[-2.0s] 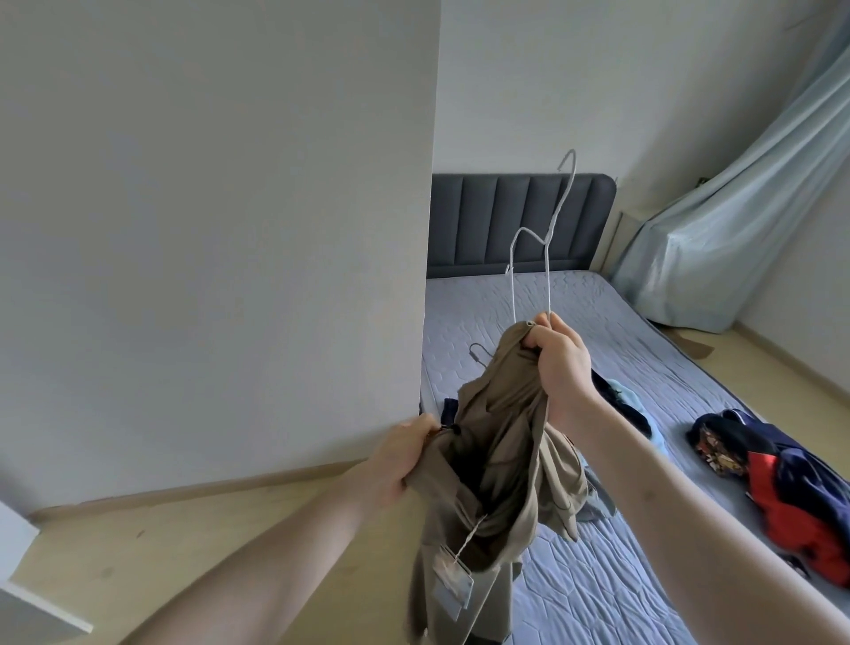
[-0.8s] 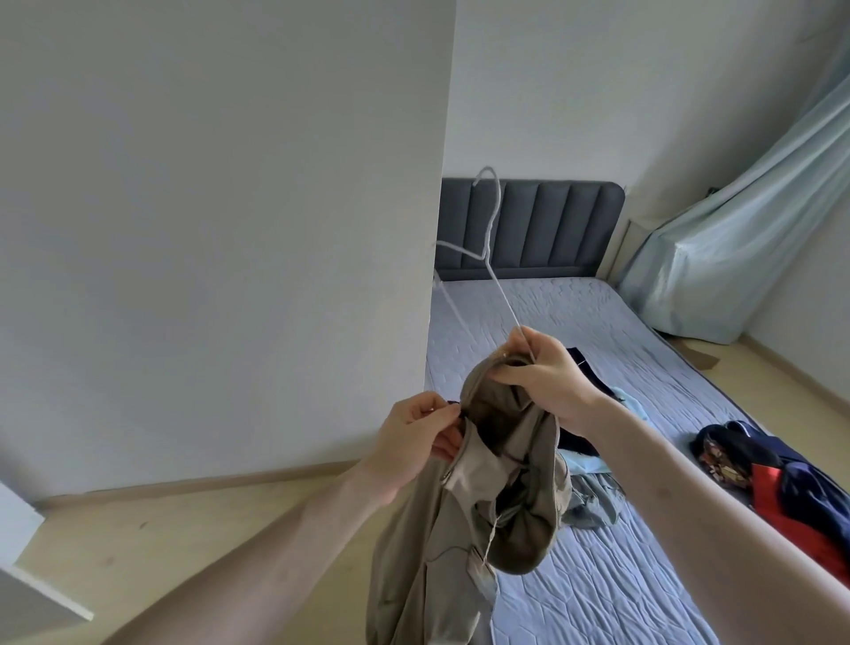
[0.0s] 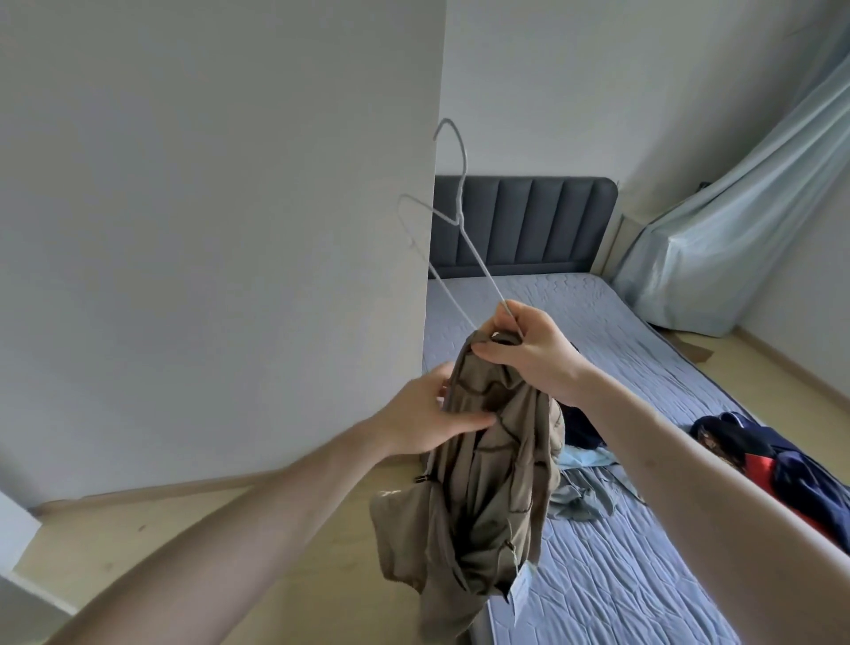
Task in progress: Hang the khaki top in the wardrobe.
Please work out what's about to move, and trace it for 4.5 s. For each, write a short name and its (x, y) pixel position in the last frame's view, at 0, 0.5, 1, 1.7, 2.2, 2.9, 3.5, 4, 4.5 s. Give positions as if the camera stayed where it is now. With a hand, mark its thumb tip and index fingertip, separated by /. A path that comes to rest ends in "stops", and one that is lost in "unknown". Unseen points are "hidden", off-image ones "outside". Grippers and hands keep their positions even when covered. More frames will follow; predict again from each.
khaki top: (478, 479) (474, 453) (370, 456) (363, 416) (396, 425) (384, 426) (391, 368) (388, 374) (364, 389)
white wire hanger: (458, 259) (534, 295) (535, 342) (494, 374) (464, 374) (481, 360) (471, 285) (489, 252) (414, 272)
left hand: (494, 414)/(481, 396) (438, 326)/(438, 344) (376, 312)/(375, 327) (352, 256)/(351, 276) (426, 251)/(441, 263) (429, 306)/(438, 298) (438, 220)/(404, 238) (452, 184)/(411, 205) (374, 205)/(351, 217)
right hand: (478, 349)/(510, 338) (547, 347)/(578, 365) (629, 369)/(599, 400) (574, 386)/(561, 423) (530, 386)/(527, 434) (524, 379)/(539, 428) (522, 456)/(513, 461) (455, 427)/(463, 443) (543, 357)/(541, 373)

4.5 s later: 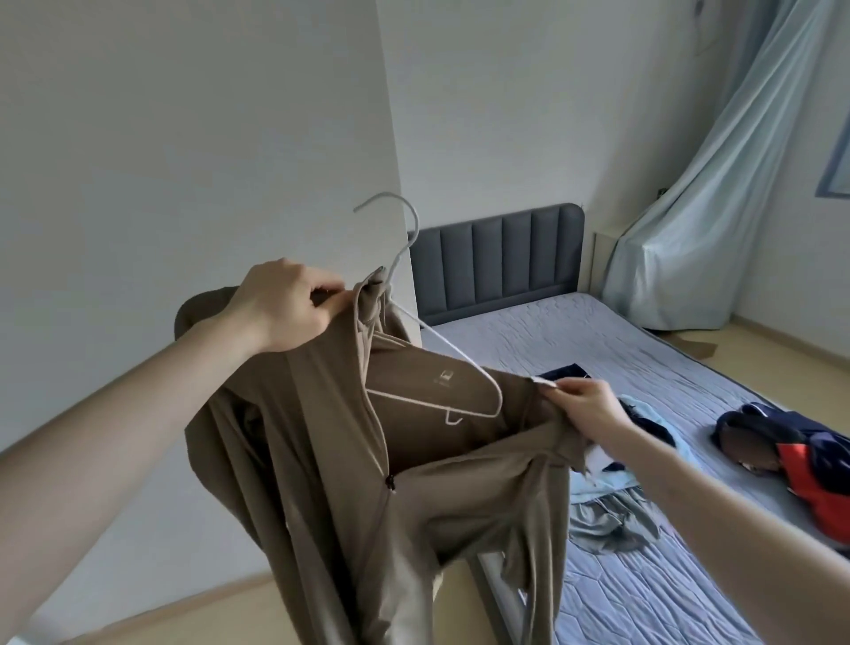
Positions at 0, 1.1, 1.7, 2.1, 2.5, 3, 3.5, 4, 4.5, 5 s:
khaki top: (372, 459) (425, 424) (436, 428) (440, 429) (422, 433) (424, 441) (414, 453) (405, 453) (438, 466) (442, 485)
white wire hanger: (398, 339) (421, 265) (430, 262) (437, 288) (423, 302) (431, 312) (419, 320) (422, 320) (445, 318) (436, 324)
left hand: (350, 288)/(332, 301) (393, 290)/(384, 315) (417, 290)/(417, 298) (386, 385)/(387, 374) (465, 463)/(470, 461) (406, 489)/(407, 478) (432, 492)/(428, 498) (431, 484)/(428, 504) (384, 461)/(397, 482) (405, 444)/(399, 434)
right hand: (538, 391)/(541, 407) (449, 314)/(447, 323) (449, 325)/(456, 302) (465, 318)/(456, 315) (446, 339)/(441, 325) (448, 346)/(445, 335) (436, 355)/(435, 347) (439, 355)/(438, 347) (460, 361)/(469, 351) (435, 404)/(435, 390)

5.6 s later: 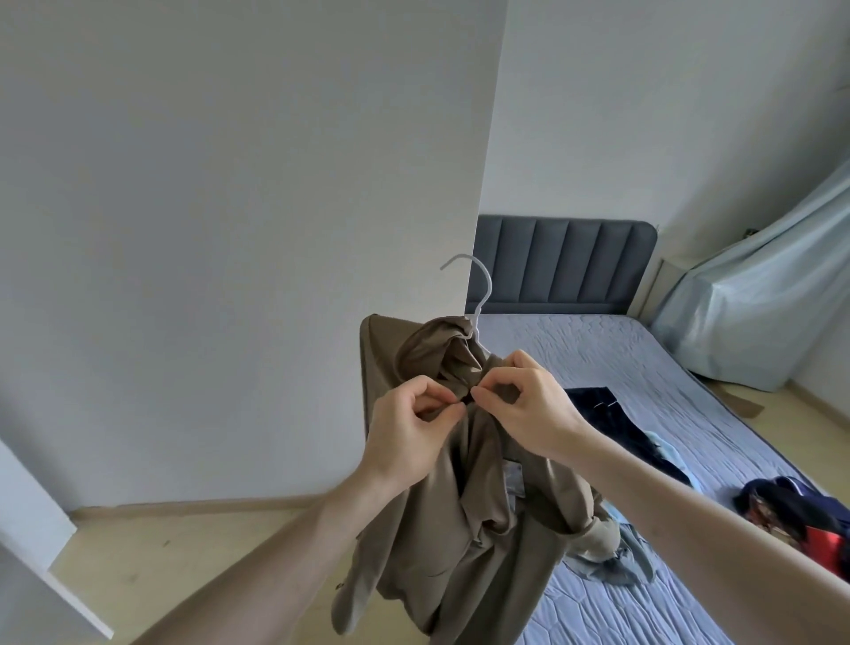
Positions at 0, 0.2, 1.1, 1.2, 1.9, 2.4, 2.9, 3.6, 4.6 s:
khaki top: (465, 472) (460, 479) (468, 487) (468, 488) (440, 469) (312, 539) outside outside outside
white wire hanger: (477, 322) (475, 322) (479, 336) (472, 338) (420, 337) (308, 408) outside outside outside
left hand: (462, 404)/(454, 402) (454, 410)/(447, 412) (362, 497)/(365, 508) (366, 495)/(365, 506) (374, 373)/(364, 399) (254, 431)/(239, 461) outside outside unknown
right hand: (471, 392)/(476, 399) (472, 391)/(477, 401) (488, 375)/(487, 386) (485, 374)/(485, 387) (451, 371)/(461, 374) (370, 418)/(366, 422) (161, 453)/(172, 469) outside outside

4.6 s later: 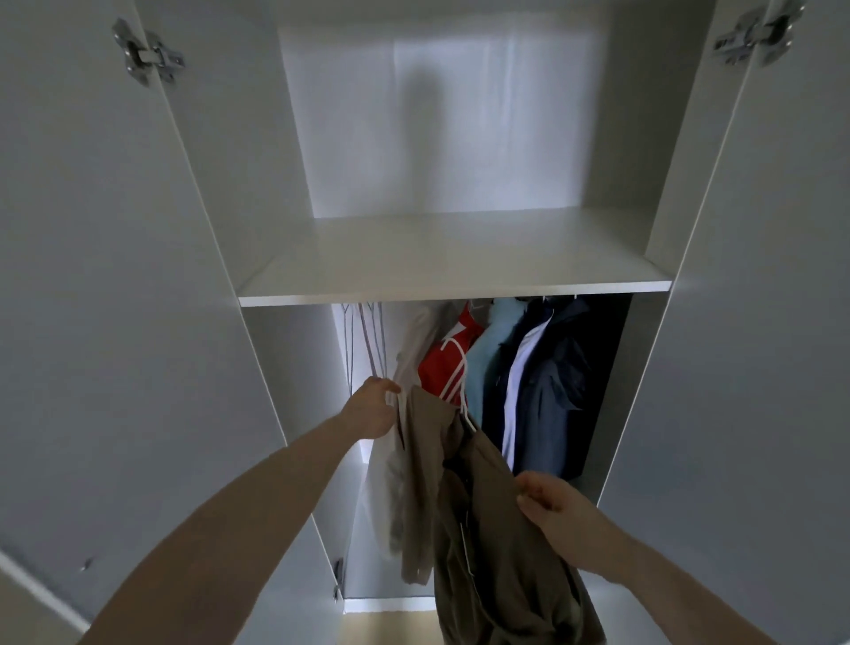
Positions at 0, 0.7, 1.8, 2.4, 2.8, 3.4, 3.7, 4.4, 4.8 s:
khaki top: (485, 532) (435, 479) (370, 465) (346, 451) (341, 440) (381, 418) (390, 415) (377, 409) (364, 411)
white wire hanger: (464, 406) (421, 377) (376, 356) (350, 344) (371, 330) (402, 315) (393, 316) (385, 322) (379, 321)
bunch of empty wire hangers: (367, 348) (362, 347) (338, 348) (328, 340) (321, 339) (336, 344) stops
left hand: (385, 415)/(395, 393) (374, 400)/(384, 378) (323, 388)/(323, 376) (308, 392)/(313, 383) (301, 383)/(305, 376) (318, 384)/(324, 371) (322, 385)/(331, 367) (328, 385)/(342, 377) (326, 383)/(345, 375)
right hand: (521, 496)/(505, 499) (460, 449)/(445, 453) (383, 405)/(371, 405) (344, 390)/(335, 388) (354, 373)/(347, 367) (399, 354)/(397, 357) (400, 347)/(397, 354) (397, 365)/(395, 372) (390, 369)/(387, 362)

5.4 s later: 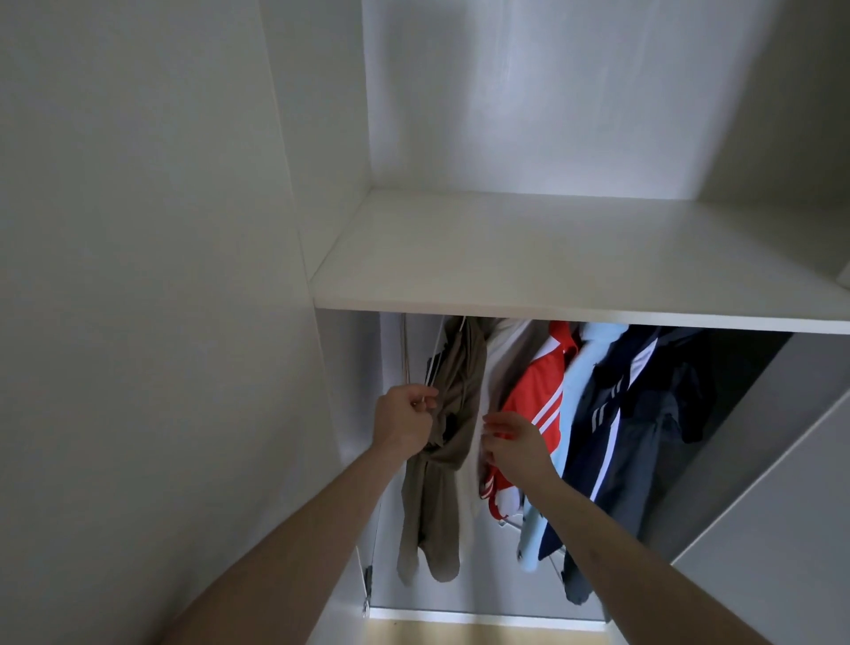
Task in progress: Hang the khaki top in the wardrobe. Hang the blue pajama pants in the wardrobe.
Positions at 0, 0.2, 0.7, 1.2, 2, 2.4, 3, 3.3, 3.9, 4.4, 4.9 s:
white wire hanger: (434, 362) (435, 384) (478, 487) outside outside hidden hidden hidden hidden hidden hidden
left hand: (416, 409)/(436, 394) (415, 444)/(436, 430) (471, 610)/(512, 602) outside outside unknown
right hand: (490, 432)/(484, 418) (497, 451)/(492, 434) (563, 544)/(561, 533) outside outside unknown

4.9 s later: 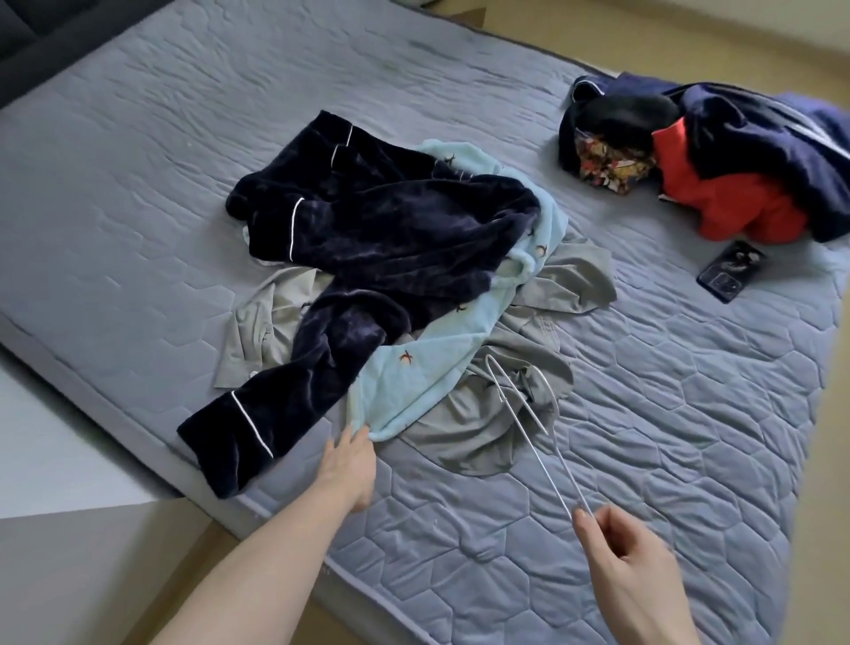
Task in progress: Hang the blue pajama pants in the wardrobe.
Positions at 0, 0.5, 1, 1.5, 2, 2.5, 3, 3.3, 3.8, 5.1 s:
white wire hanger: (547, 459) (644, 502) outside hidden hidden hidden hidden hidden hidden hidden
light blue pajama pants: (445, 343) (490, 347) hidden hidden hidden hidden hidden hidden hidden hidden
left hand: (354, 473)/(365, 441) (412, 583)/(396, 604) unknown
right hand: (570, 512)/(598, 555) (705, 611)/outside unknown

